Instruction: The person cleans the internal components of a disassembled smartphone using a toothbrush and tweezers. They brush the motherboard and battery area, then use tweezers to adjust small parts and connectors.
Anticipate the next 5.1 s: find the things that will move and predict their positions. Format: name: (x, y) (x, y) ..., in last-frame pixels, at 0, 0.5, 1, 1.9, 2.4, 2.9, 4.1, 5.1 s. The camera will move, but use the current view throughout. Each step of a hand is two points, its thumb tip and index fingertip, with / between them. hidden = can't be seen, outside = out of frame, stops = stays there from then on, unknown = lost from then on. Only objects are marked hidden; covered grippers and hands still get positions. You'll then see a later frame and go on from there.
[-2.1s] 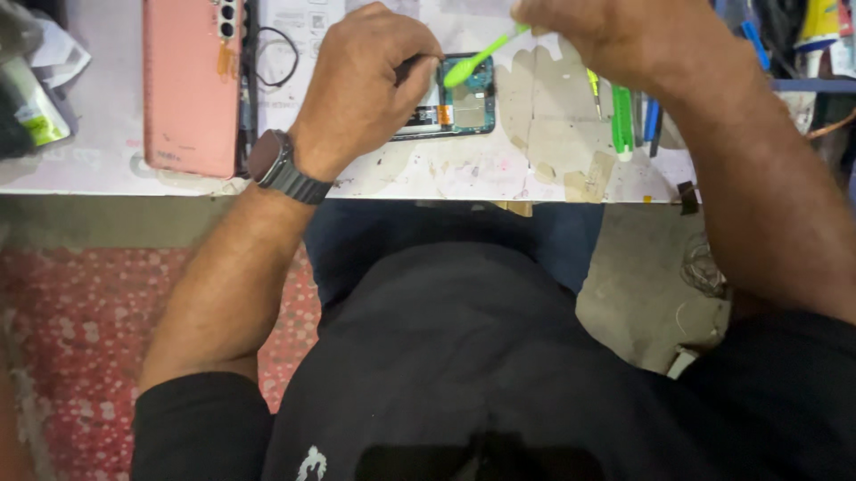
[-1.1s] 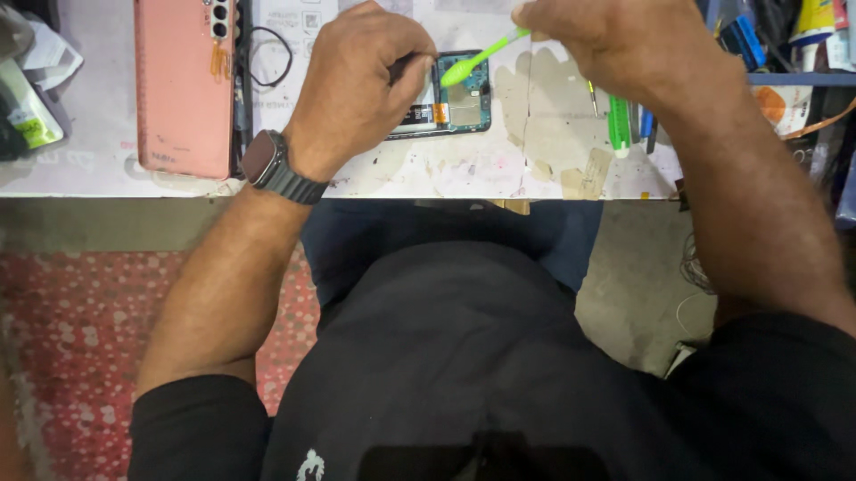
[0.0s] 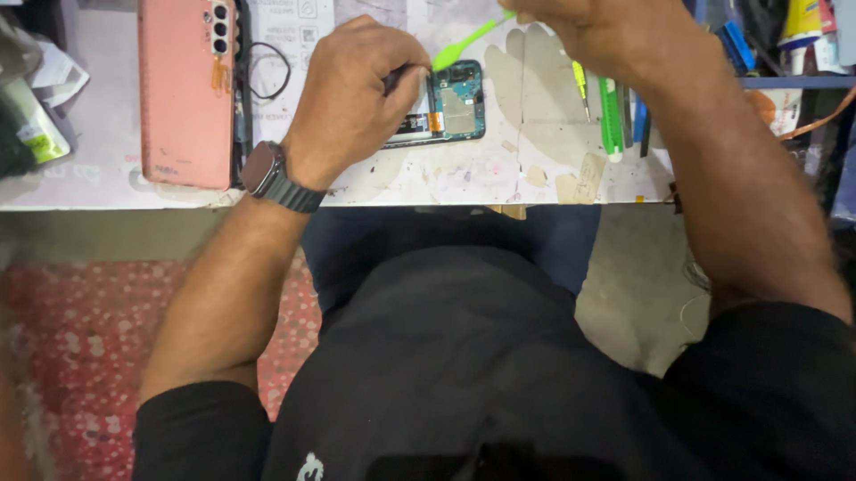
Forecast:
opened smartphone with exposed motherboard: (415, 107) (416, 107) (417, 108) (418, 107) (417, 107) (419, 108) (411, 106) (398, 97)
green and purple toothbrush: (508, 16) (506, 53) (513, 43) (504, 59) (506, 19) (516, 36) (537, 56) (562, 63)
left hand: (418, 67)/(420, 68) (415, 71)/(418, 72) (421, 71)/(417, 73) (417, 72)/(416, 74) (415, 68)/(423, 69) (418, 72)/(424, 68) (390, 148)/(393, 59) (383, 141)/(362, 63)
right hand: (537, 14)/(520, 2) (548, 40)/(522, 27) (552, 44)/(525, 35) (551, 46)/(521, 36) (550, 15)/(518, 4) (554, 40)/(523, 27) (526, 94)/(535, 59) (551, 128)/(588, 83)

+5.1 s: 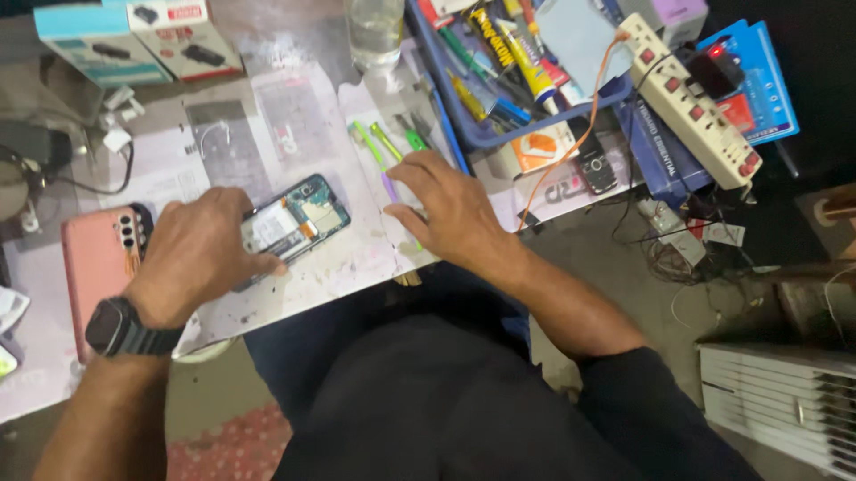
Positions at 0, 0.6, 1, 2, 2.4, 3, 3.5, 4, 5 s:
opened smartphone with exposed motherboard: (278, 230) (275, 206) (298, 184) (305, 212) (320, 205) (323, 206) (315, 207) (310, 216) (317, 207)
left hand: (277, 266)/(241, 217) (269, 228)/(265, 212) (295, 200)/(287, 189) (268, 207)/(278, 184) (284, 202)/(293, 193) (294, 205)/(297, 195) (293, 203)/(290, 194) (291, 207)/(288, 195) (300, 195)/(299, 184)
right hand: (389, 211)/(393, 174) (367, 199)/(374, 157) (323, 212)/(317, 188) (315, 221)/(309, 196) (329, 221)/(322, 191) (315, 220)/(313, 178) (302, 200)/(302, 180) (285, 198)/(290, 179) (288, 198)/(290, 172)

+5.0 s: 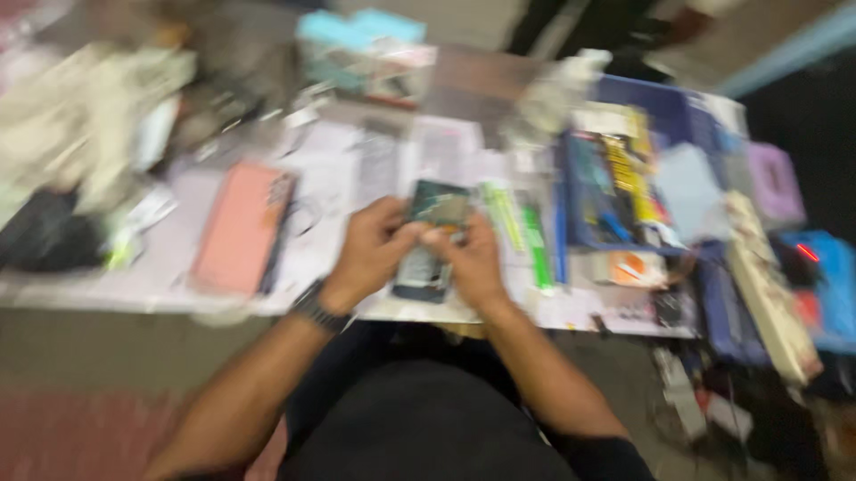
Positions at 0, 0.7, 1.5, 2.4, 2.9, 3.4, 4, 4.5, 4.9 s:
opened smartphone with exposed motherboard: (432, 240) (433, 240) (431, 235) (416, 222) (414, 223) (416, 215) (412, 218) (422, 221) (421, 221)
left hand: (423, 225)/(423, 216) (418, 230)/(418, 222) (342, 187)/(279, 150) (412, 216)/(418, 196) (412, 214)/(412, 197) (413, 211)/(414, 190) (404, 220)/(403, 198) stops
right hand: (419, 224)/(427, 204) (425, 234)/(433, 206) (432, 229)/(435, 200) (548, 191)/(619, 127) unknown

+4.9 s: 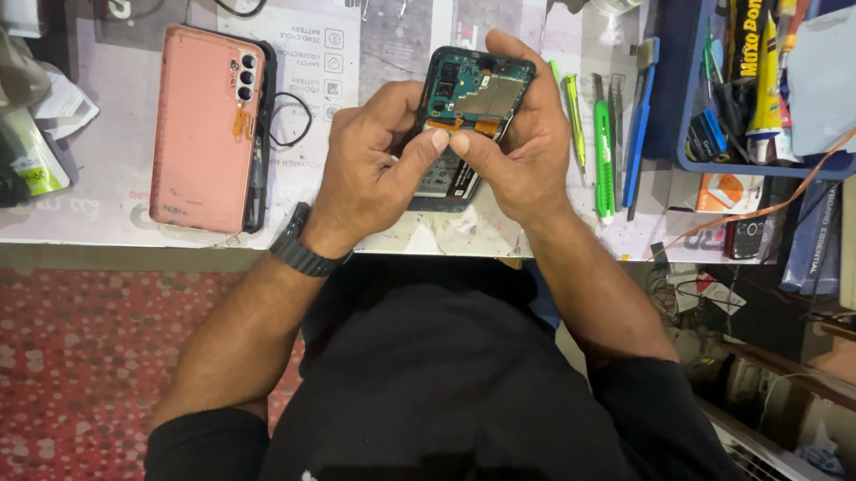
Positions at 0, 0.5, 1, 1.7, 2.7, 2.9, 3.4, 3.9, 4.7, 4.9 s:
left hand: (443, 128)/(441, 105) (442, 126)/(439, 117) (445, 130)/(444, 114) (438, 124)/(440, 94) (466, 114)/(442, 57) (462, 114)/(441, 56) (465, 121)/(444, 54) (470, 109)/(450, 51) (474, 113)/(448, 61) (474, 113)/(449, 61)
right hand: (455, 136)/(498, 49) (454, 136)/(493, 55) (465, 134)/(488, 79) (483, 133)/(498, 70) (479, 120)/(487, 65) (486, 115)/(487, 65) (488, 117)/(492, 73) (497, 119)/(501, 71) (500, 128)/(502, 75) (500, 128)/(501, 75)

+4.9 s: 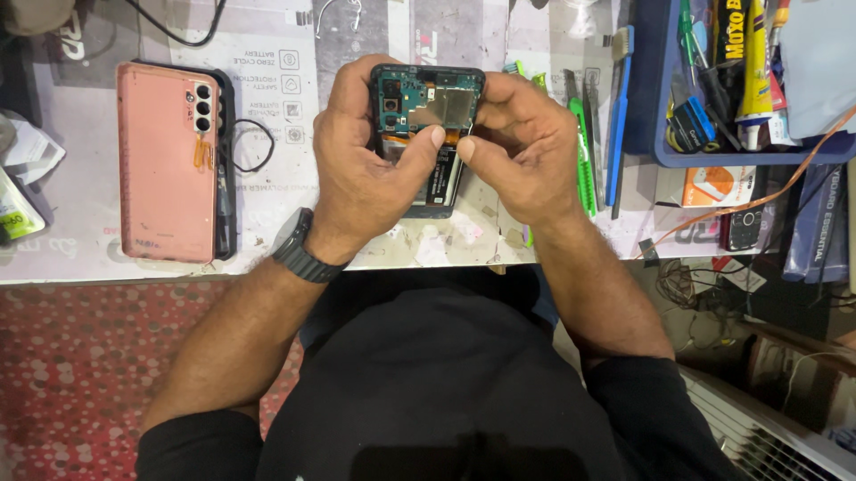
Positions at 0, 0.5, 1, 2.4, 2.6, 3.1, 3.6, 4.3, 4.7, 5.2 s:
left hand: (435, 128)/(401, 78) (435, 130)/(402, 80) (437, 127)/(401, 77) (437, 130)/(399, 76) (438, 129)/(399, 75) (440, 131)/(403, 75) (438, 127)/(399, 75) (439, 128)/(400, 73) (430, 125)/(399, 58) (429, 120)/(400, 57)
right hand: (464, 140)/(460, 87) (459, 130)/(458, 87) (467, 136)/(462, 89) (459, 127)/(460, 91) (458, 128)/(459, 92) (464, 132)/(463, 95) (458, 125)/(459, 92) (459, 124)/(461, 96) (468, 112)/(462, 78) (462, 109)/(461, 80)

